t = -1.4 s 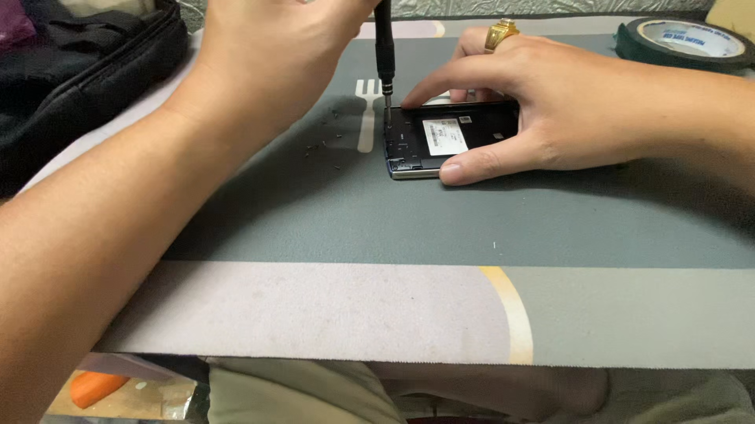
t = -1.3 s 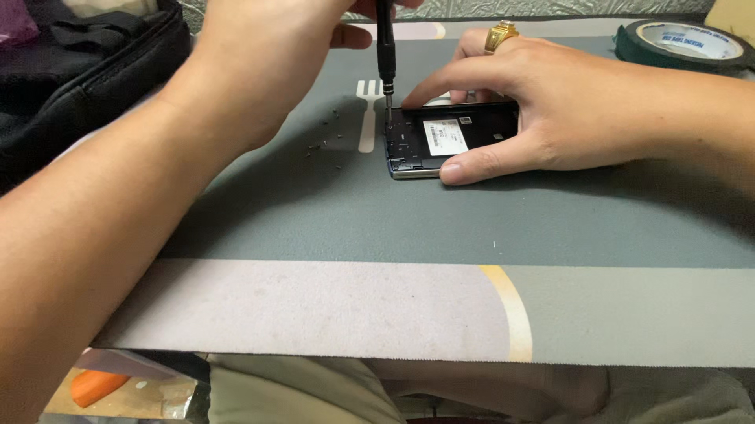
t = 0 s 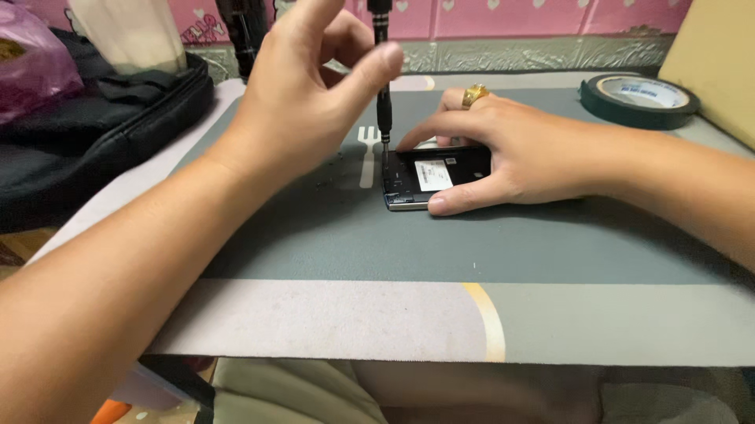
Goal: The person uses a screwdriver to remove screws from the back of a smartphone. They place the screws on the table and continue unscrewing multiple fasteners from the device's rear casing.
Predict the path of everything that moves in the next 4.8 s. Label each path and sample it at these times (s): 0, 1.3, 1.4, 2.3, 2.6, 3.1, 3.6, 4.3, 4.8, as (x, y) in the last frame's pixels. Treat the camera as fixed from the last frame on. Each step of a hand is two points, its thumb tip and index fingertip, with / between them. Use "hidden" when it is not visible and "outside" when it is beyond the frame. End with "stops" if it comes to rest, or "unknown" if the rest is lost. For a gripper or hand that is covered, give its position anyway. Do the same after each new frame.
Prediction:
black precision screwdriver: (382, 73) (385, 103) (386, 116) (273, 96) (273, 94) (283, 91) (283, 81) (337, 91) (395, 171)
black smartphone with open back: (478, 175) (478, 175) (478, 175) (478, 175) (478, 175) (478, 175) (482, 194) (480, 189) (469, 187)
left hand: (391, 50)/(386, 23) (382, 82)/(398, 13) (394, 91)/(399, 23) (263, 71)/(228, 18) (262, 75)/(231, 26) (265, 71)/(236, 25) (274, 59)/(231, 11) (337, 64)/(308, 20) (379, 136)/(354, 98)
right hand: (434, 211)/(399, 156) (410, 153)/(419, 158) (405, 157)/(421, 160) (416, 168)/(418, 164) (420, 162)/(421, 159) (421, 155)/(415, 146) (436, 152)/(430, 135) (450, 143)/(447, 130) (452, 142)/(452, 132)

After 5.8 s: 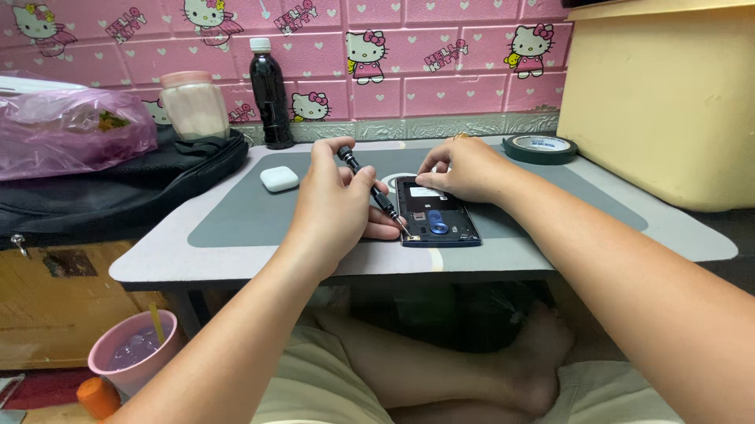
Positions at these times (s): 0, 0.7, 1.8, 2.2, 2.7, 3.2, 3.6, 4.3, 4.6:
black precision screwdriver: (374, 191) (417, 175) (415, 175) (385, 145) (297, 154) (297, 156) (299, 157) (327, 157) (331, 159)
left hand: (364, 166)/(350, 146) (436, 145)/(445, 109) (431, 150)/(438, 109) (392, 145)/(389, 91) (289, 140)/(270, 109) (285, 141)/(268, 112) (286, 142)/(269, 113) (317, 144)/(302, 112) (321, 151)/(312, 113)
right hand: (422, 182)/(422, 177) (422, 180)/(428, 175) (420, 182)/(431, 180) (418, 182)/(418, 180) (383, 186)/(411, 165) (411, 216)/(397, 163) (412, 222)/(391, 163) (408, 230)/(380, 181) (403, 229)/(381, 185)

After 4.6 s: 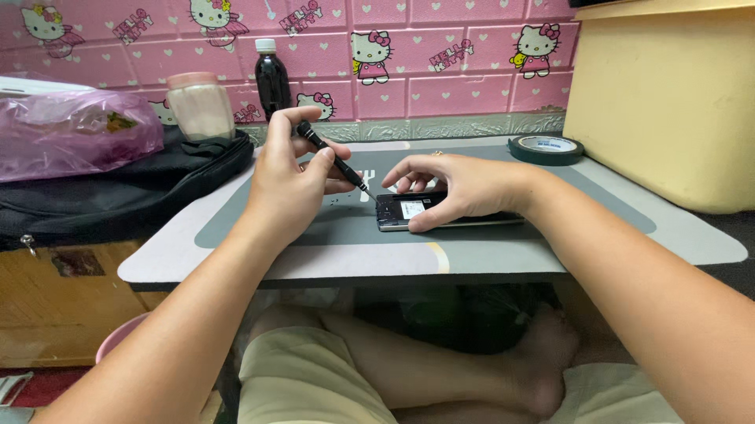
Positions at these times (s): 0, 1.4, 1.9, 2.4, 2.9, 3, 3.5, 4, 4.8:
black precision screwdriver: (336, 160) (376, 152) (376, 155) (377, 156) (376, 156) (373, 157) (370, 157) (365, 155) (319, 165)
left hand: (326, 152)/(317, 114) (385, 128)/(391, 132) (379, 132)/(398, 141) (384, 136)/(405, 139) (380, 140)/(402, 135) (380, 137)/(400, 129) (378, 137)/(397, 129) (366, 129)/(386, 101) (312, 133)/(301, 118)
right hand: (408, 230)/(386, 185) (406, 229)/(389, 191) (407, 227)/(387, 198) (407, 228)/(385, 198) (405, 232)/(390, 192) (404, 231)/(390, 193) (404, 232)/(390, 193) (404, 227)/(388, 194) (414, 179)/(408, 178)

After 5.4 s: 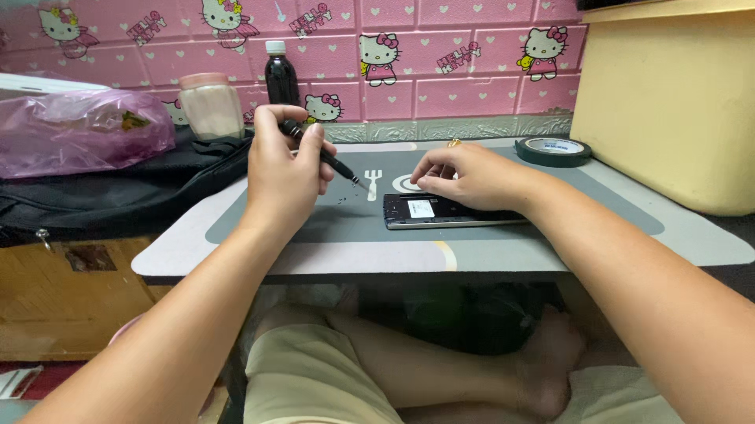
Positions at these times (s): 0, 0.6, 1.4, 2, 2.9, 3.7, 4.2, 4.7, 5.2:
black precision screwdriver: (327, 157) (349, 178) (349, 179) (391, 159) (384, 161) stops
left hand: (317, 129)/(306, 118) (336, 150)/(329, 143) (337, 152)/(331, 144) (409, 129)/(398, 134) (393, 136)/(400, 146) (384, 141)/(402, 138) (388, 139)/(406, 136) (388, 141)/(413, 137) (385, 143)/(416, 135)

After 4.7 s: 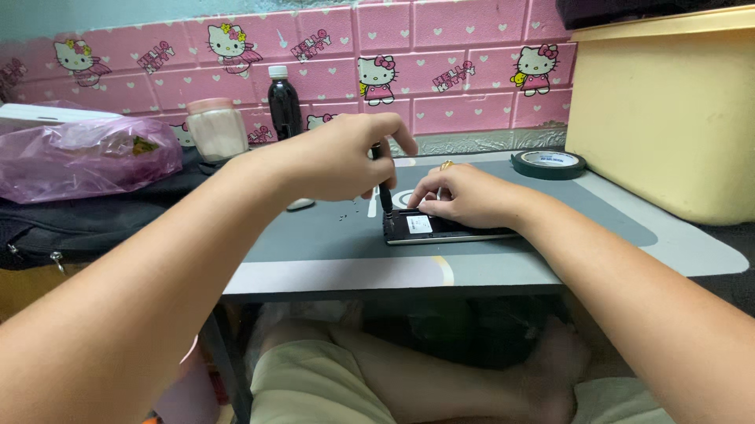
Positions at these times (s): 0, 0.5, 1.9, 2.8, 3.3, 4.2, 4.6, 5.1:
black precision screwdriver: (382, 183) (381, 183) (310, 181) (318, 177) (355, 182) (360, 185) (367, 184) (394, 175)
left hand: (383, 163)/(408, 157) (380, 164)/(411, 156) (288, 157)/(297, 146) (295, 149)/(303, 138) (337, 148)/(344, 134) (344, 149)/(353, 132) (355, 145)/(367, 129) (399, 146)/(418, 155)

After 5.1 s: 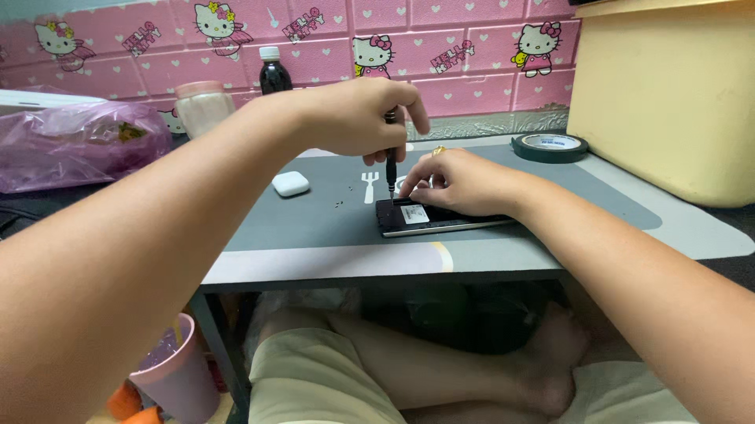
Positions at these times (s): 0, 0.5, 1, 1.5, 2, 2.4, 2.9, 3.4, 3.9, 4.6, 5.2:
black precision screwdriver: (390, 159) (390, 158) (388, 160) (384, 160) (311, 160) (298, 171) (298, 171) (350, 154) (367, 162) (372, 163) (387, 157)
left hand: (395, 128)/(416, 138) (401, 133)/(417, 142) (392, 135)/(415, 140) (386, 137)/(410, 134) (292, 126)/(311, 113) (272, 138)/(283, 125) (270, 139)/(278, 123) (327, 115)/(342, 95) (350, 124)/(367, 106) (360, 122)/(377, 104) (400, 132)/(398, 141)

